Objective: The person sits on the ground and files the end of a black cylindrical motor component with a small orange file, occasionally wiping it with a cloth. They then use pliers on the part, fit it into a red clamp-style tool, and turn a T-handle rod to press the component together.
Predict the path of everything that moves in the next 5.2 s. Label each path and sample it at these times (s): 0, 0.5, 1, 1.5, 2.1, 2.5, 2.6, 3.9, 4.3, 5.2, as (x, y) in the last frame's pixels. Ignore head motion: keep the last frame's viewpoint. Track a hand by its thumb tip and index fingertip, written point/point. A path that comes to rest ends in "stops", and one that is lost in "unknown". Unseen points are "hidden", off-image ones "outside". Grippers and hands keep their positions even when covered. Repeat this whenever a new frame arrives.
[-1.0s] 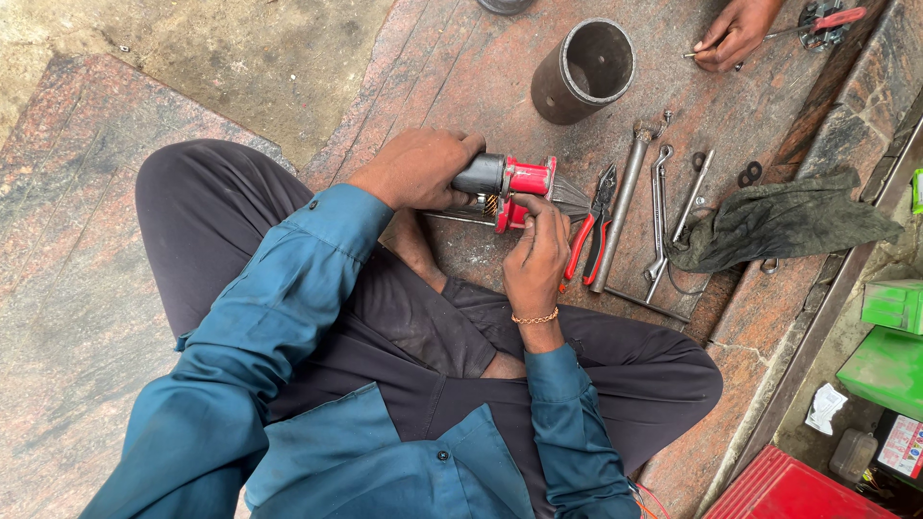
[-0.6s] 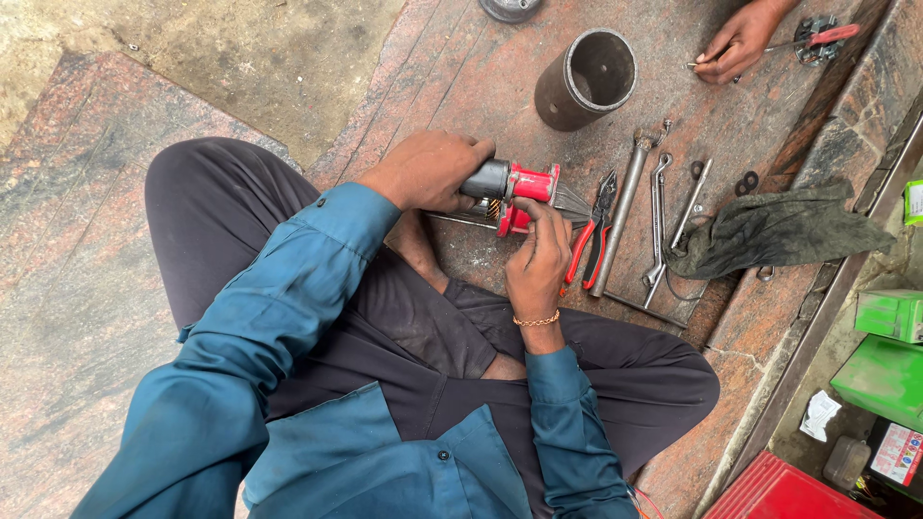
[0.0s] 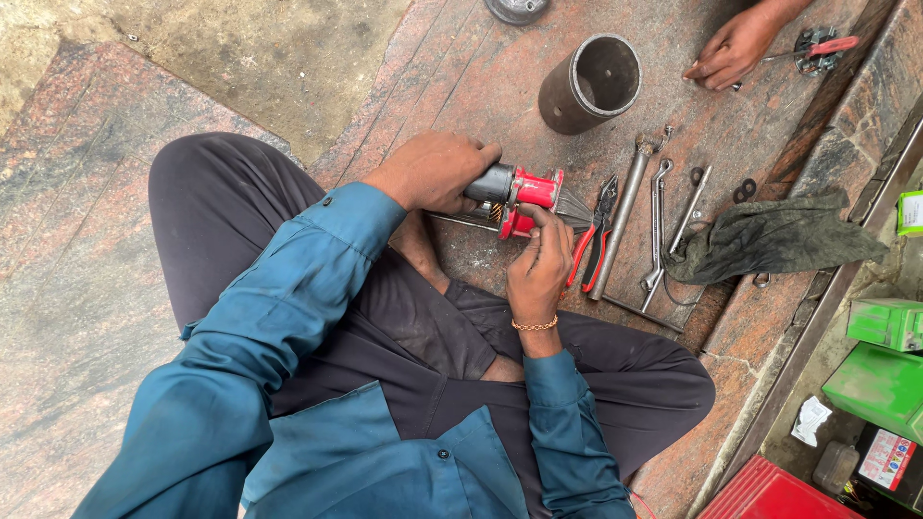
red and black starter motor assembly: (522, 199) (521, 197) (540, 198) (535, 202) (528, 200) (532, 199) (533, 199) (528, 197) (523, 197) (503, 201)
metal T-handle socket wrench: (672, 249) (672, 249) (672, 249) (672, 249) (672, 249) (672, 249) (672, 249) (672, 249) (672, 249) (644, 244)
left hand: (468, 205)/(486, 161) (469, 210)/(485, 165) (490, 223)/(500, 176) (486, 235)/(497, 186) (477, 232)/(507, 170) (490, 238)/(527, 177) (490, 237)/(525, 178) (490, 236)/(518, 174) (487, 234)/(505, 178) (464, 225)/(485, 171)
right hand: (536, 232)/(528, 208) (520, 213)/(536, 215) (547, 218)/(565, 224) (539, 224)/(562, 226) (535, 223)/(544, 223) (537, 222)/(535, 222) (537, 222)/(535, 222) (533, 219)/(529, 224) (525, 216)/(520, 220) (628, 263)/(647, 271)

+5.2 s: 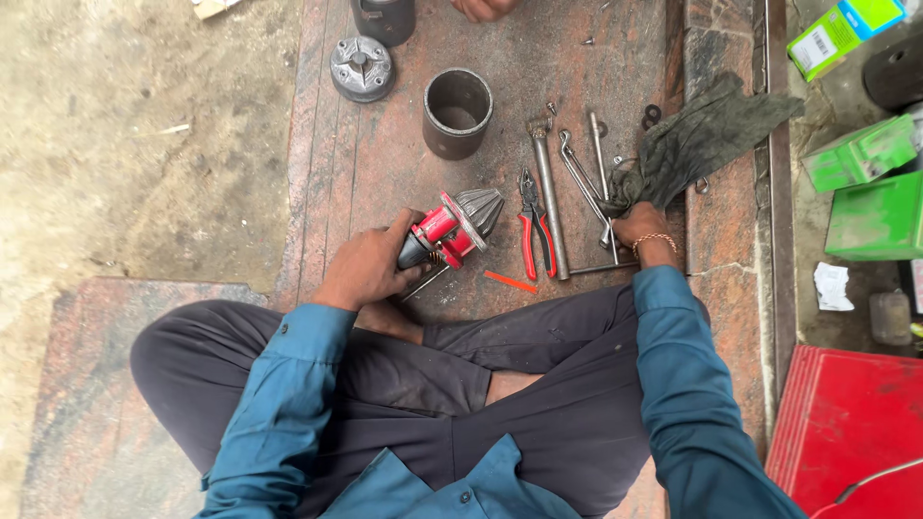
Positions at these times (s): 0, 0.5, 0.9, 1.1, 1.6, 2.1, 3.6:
metal T-handle socket wrench: (606, 199) (598, 191) (649, 160) (726, 185) (613, 179) (572, 187) (540, 172)
left hand: (426, 271)/(419, 218) (433, 239)/(422, 218) (416, 223)/(408, 210) (419, 225)/(411, 212) (431, 232)/(421, 214) (438, 238)/(427, 217) (435, 240)/(425, 216)
right hand: (601, 223)/(625, 220) (592, 211)/(603, 210) (670, 181)/(643, 182) (756, 184)/(749, 154) (644, 163)/(633, 157) (614, 163)/(604, 162) (572, 144)/(559, 140)

